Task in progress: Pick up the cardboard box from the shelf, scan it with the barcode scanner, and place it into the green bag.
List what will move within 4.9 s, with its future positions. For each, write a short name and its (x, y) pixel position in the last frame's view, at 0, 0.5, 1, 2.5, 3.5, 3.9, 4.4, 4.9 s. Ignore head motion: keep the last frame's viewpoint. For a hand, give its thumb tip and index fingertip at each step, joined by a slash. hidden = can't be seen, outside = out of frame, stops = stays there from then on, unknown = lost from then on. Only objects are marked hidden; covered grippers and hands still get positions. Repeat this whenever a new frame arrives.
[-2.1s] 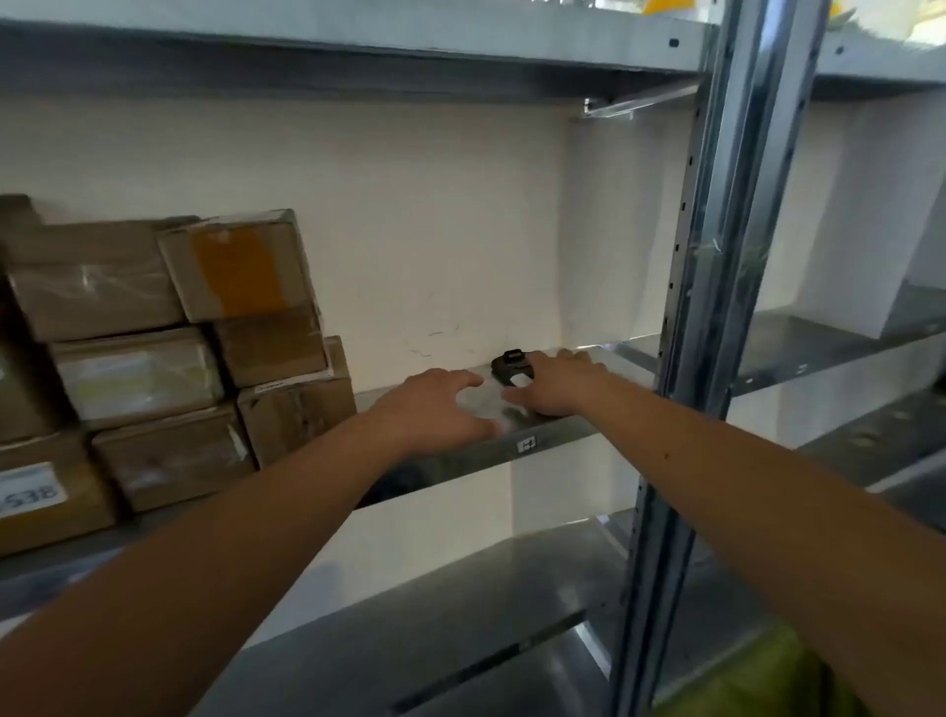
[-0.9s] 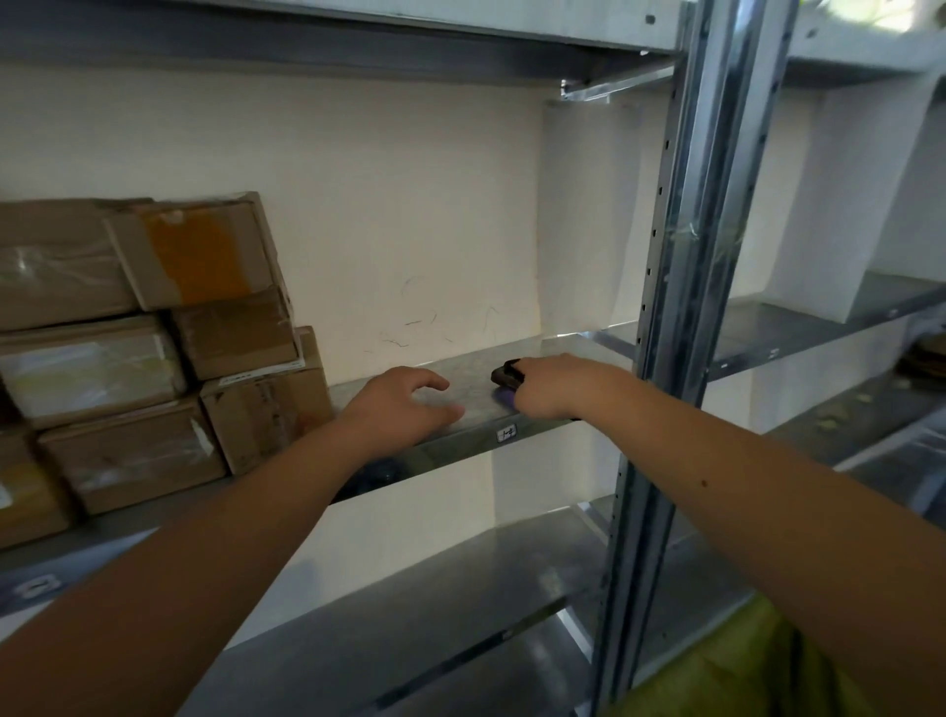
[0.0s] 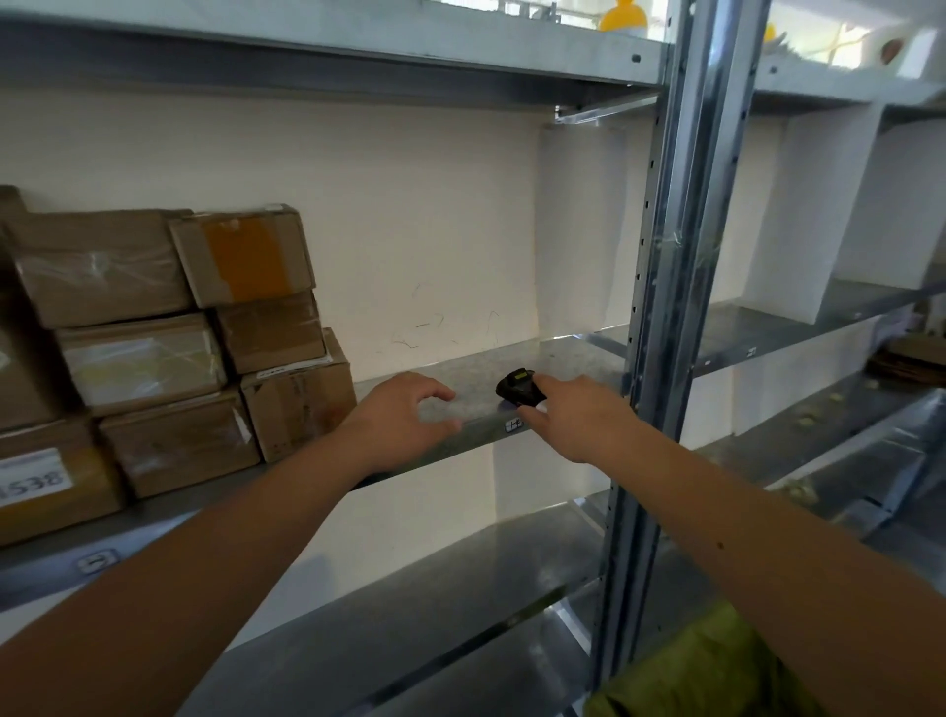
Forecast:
black handheld barcode scanner: (523, 390) (465, 414) (401, 437) (342, 235) (384, 263) (407, 285) (451, 385) (423, 522)
cardboard box with orange tape: (244, 256) (244, 256) (244, 256) (252, 242) (287, 230) (308, 253) (352, 389) (330, 512)
left hand: (463, 417)/(455, 392) (399, 466)/(393, 403) (315, 504)/(317, 428) (230, 177)/(229, 195) (354, 288)/(234, 171) (377, 303)/(247, 189) (387, 458)/(258, 340) (338, 608)/(247, 519)
right hand: (521, 402)/(539, 389) (461, 431)/(480, 387) (393, 458)/(419, 407) (338, 242)/(364, 250) (379, 269)/(391, 267) (406, 295)/(414, 284) (448, 403)/(466, 384) (393, 555)/(432, 510)

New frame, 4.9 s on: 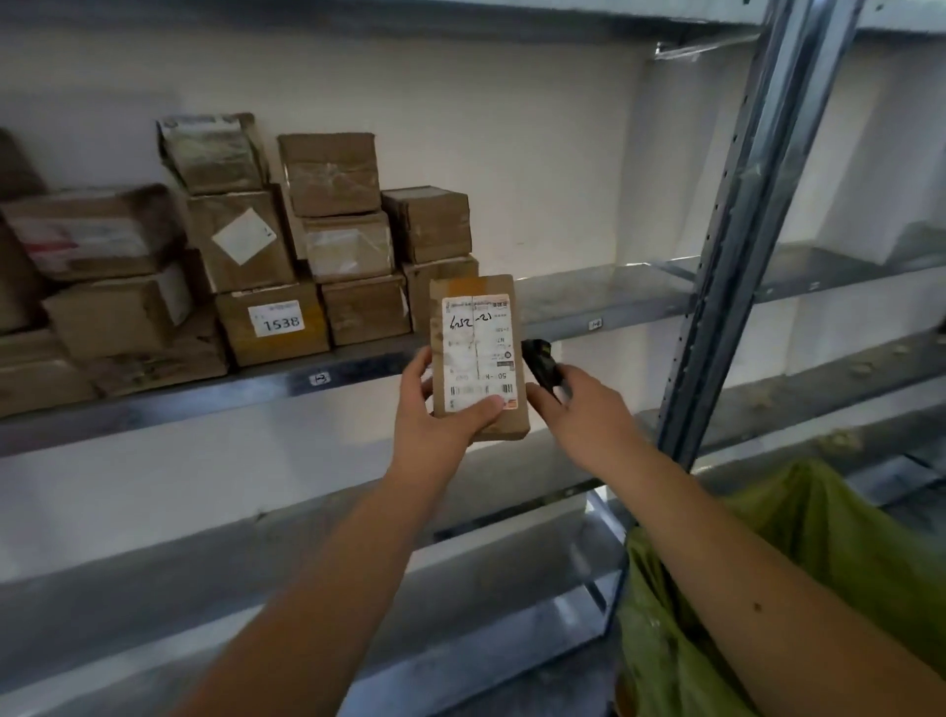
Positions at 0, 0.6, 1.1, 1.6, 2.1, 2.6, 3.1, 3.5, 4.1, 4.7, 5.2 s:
black handheld barcode scanner: (544, 367) (524, 413) (533, 418) (515, 429) (510, 439) (488, 471) (458, 507) (478, 491) (453, 506) (430, 551) (430, 581)
cardboard box with orange tape: (479, 356) (444, 419) (441, 431) (415, 423) (405, 422) (386, 441) (367, 450) (358, 466) (350, 508) (324, 516) (314, 539)
left hand: (499, 401)/(432, 351) (444, 463)/(402, 439) (401, 447)/(364, 438) (385, 443)/(356, 429) (377, 430)/(344, 447) (406, 443)/(310, 449) (360, 460)/(295, 454) (337, 472)/(298, 448) (398, 554)/(312, 484) (365, 562)/(295, 483) (354, 586)/(289, 504)
right hand: (528, 380)/(545, 365) (508, 426)/(525, 412) (514, 426)/(526, 419) (501, 446)/(513, 424) (500, 456)/(509, 434) (483, 490)/(498, 442) (460, 532)/(467, 472) (474, 511)/(477, 468) (458, 515)/(450, 485) (431, 556)/(429, 542) (431, 590)/(427, 572)

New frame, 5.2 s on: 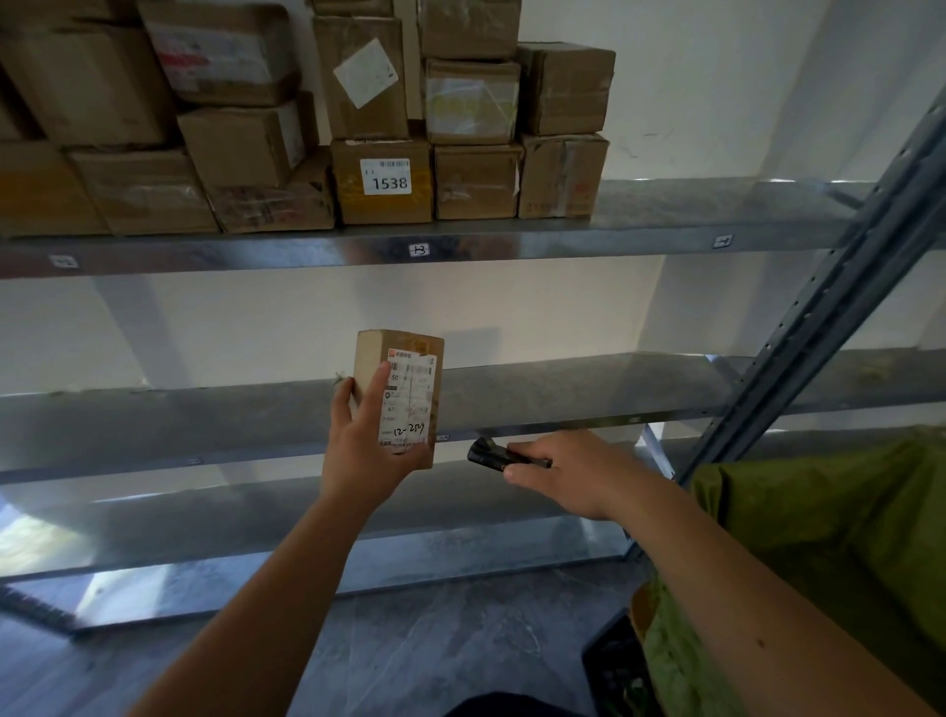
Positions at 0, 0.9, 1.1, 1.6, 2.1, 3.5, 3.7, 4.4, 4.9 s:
black handheld barcode scanner: (503, 457) (538, 465) (513, 442) (518, 471) (532, 496) (541, 549) (538, 548) (579, 525) (737, 558)
cardboard box with orange tape: (399, 398) (426, 398) (427, 396) (425, 395) (416, 405) (407, 404) (406, 399) (454, 416) (642, 455)
left hand: (429, 447)/(382, 361) (459, 448)/(405, 359) (459, 445)/(404, 358) (454, 447)/(404, 356) (450, 458)/(398, 366) (455, 456)/(392, 383) (454, 451)/(390, 379) (487, 466)/(427, 380) (660, 518)/(624, 407)
right hand: (505, 464)/(499, 450) (533, 442)/(516, 447) (526, 450)/(515, 442) (526, 480)/(531, 482) (521, 521)/(534, 475) (531, 572)/(549, 503) (527, 574)/(547, 506) (568, 543)/(592, 490) (726, 571)/(758, 531)

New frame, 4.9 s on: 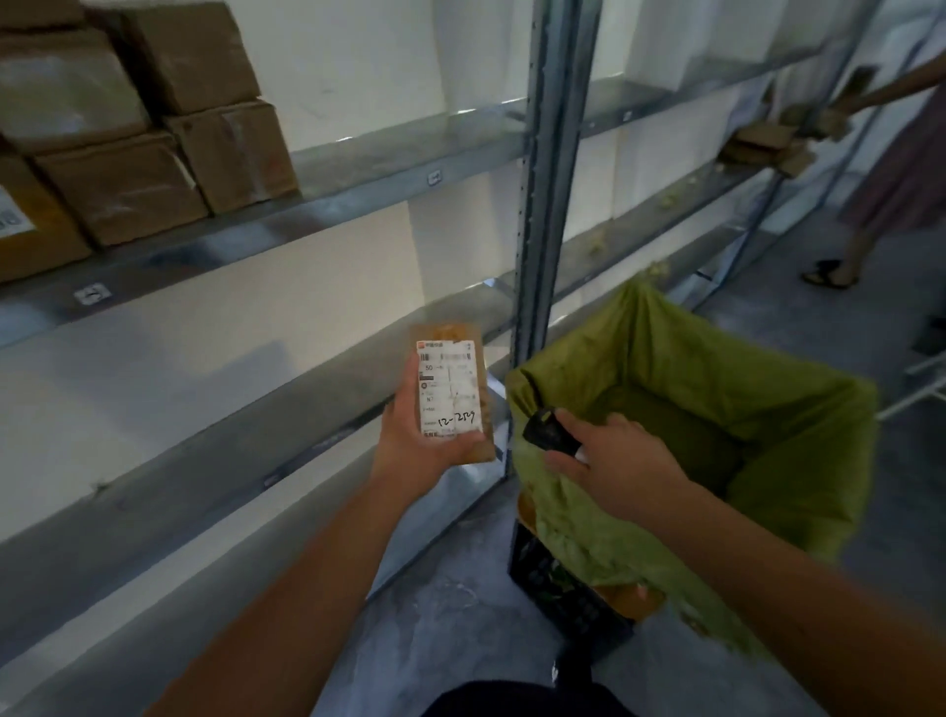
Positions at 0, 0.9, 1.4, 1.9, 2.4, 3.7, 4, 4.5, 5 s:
black handheld barcode scanner: (553, 433) (717, 428) (714, 444) (698, 455) (686, 458) (687, 457) (691, 440) (681, 387) (627, 329)
cardboard box with orange tape: (451, 392) (666, 391) (656, 414) (649, 435) (668, 450) (668, 438) (668, 438) (668, 438) hidden
left hand: (487, 436)/(421, 357) (675, 428)/(654, 360) (656, 440)/(653, 392) (652, 456)/(647, 419) (652, 465)/(670, 437) (642, 435)/(664, 418) (644, 425)/(666, 402) (645, 373)/(657, 337) (591, 331)/(569, 289)
right hand: (549, 449)/(559, 404) (711, 430)/(727, 418) (702, 437)/(731, 443) (690, 452)/(714, 461) (680, 458)/(702, 464) (680, 456)/(704, 460) (681, 437)/(709, 441) (667, 381)/(700, 386) (623, 332)/(637, 318)

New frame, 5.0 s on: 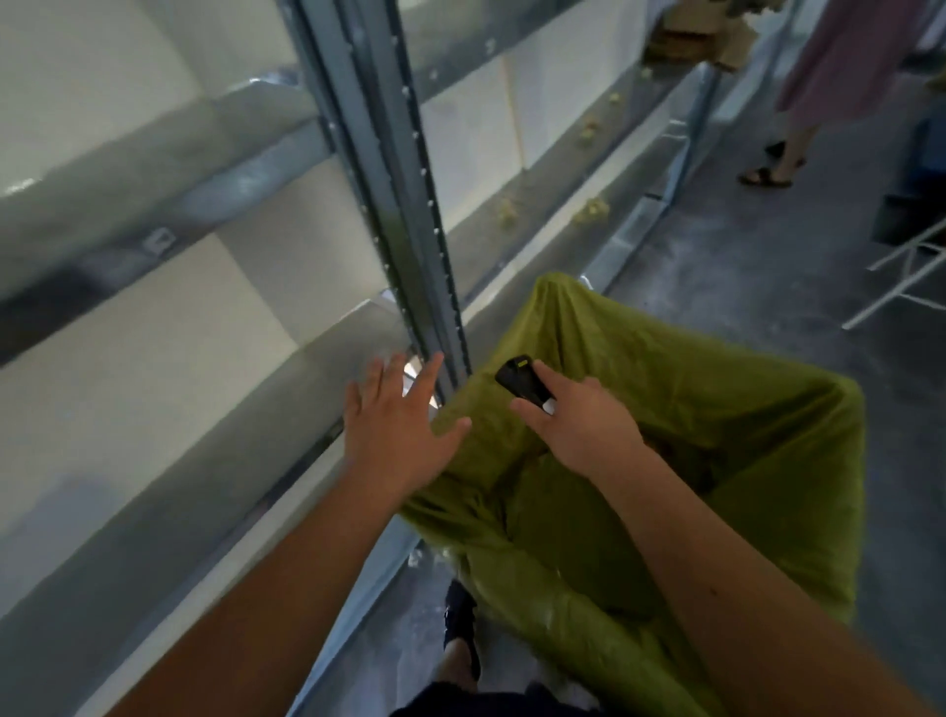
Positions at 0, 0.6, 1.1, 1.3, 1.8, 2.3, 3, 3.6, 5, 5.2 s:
black handheld barcode scanner: (525, 383) (168, 500) outside outside outside outside outside outside outside outside
left hand: (470, 410)/(433, 345) (123, 610)/outside outside outside unknown
right hand: (516, 397)/(538, 358) (150, 546)/(167, 446) outside outside outside outside outside outside outside outside

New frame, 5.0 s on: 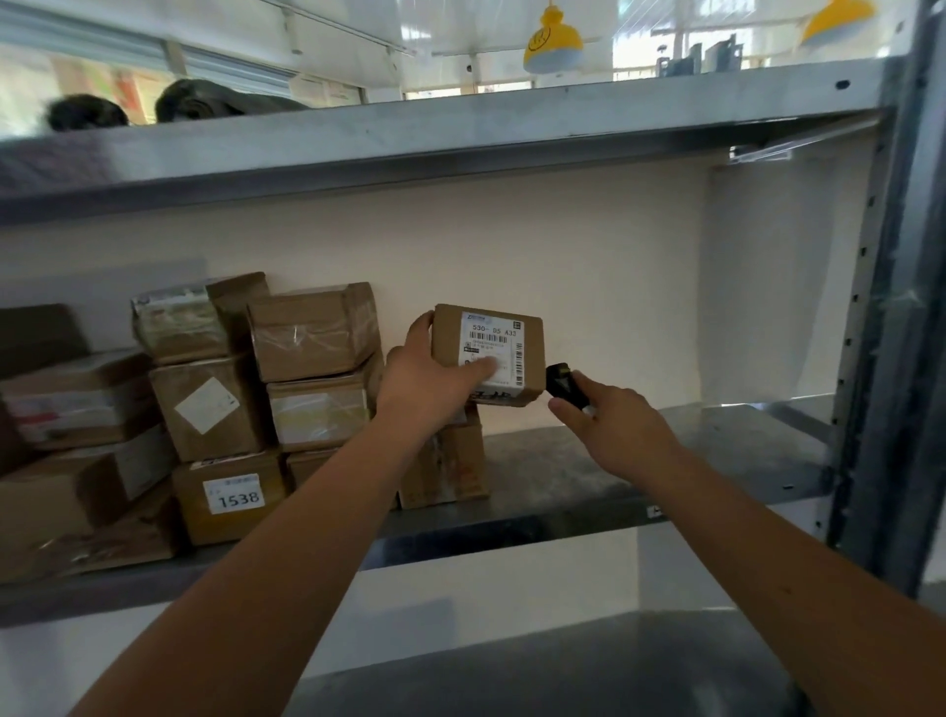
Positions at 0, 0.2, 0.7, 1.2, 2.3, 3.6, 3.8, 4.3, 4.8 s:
black handheld barcode scanner: (566, 387) (562, 391) (571, 385) (578, 395) (616, 502) outside outside outside outside
small brown cardboard box with white label: (488, 355) (486, 356) (498, 366) (504, 362) (501, 363) (644, 495) (710, 626) outside outside
left hand: (493, 355)/(439, 311) (495, 350)/(439, 307) (479, 348)/(470, 304) (519, 406)/(473, 314) (520, 407)/(493, 321) (627, 600)/(588, 418) outside/(660, 539) outside outside
right hand: (554, 394)/(572, 367) (550, 398)/(567, 372) (559, 390)/(574, 370) (574, 398)/(583, 388) (610, 517)/(609, 466) outside/(737, 691) outside outside outside

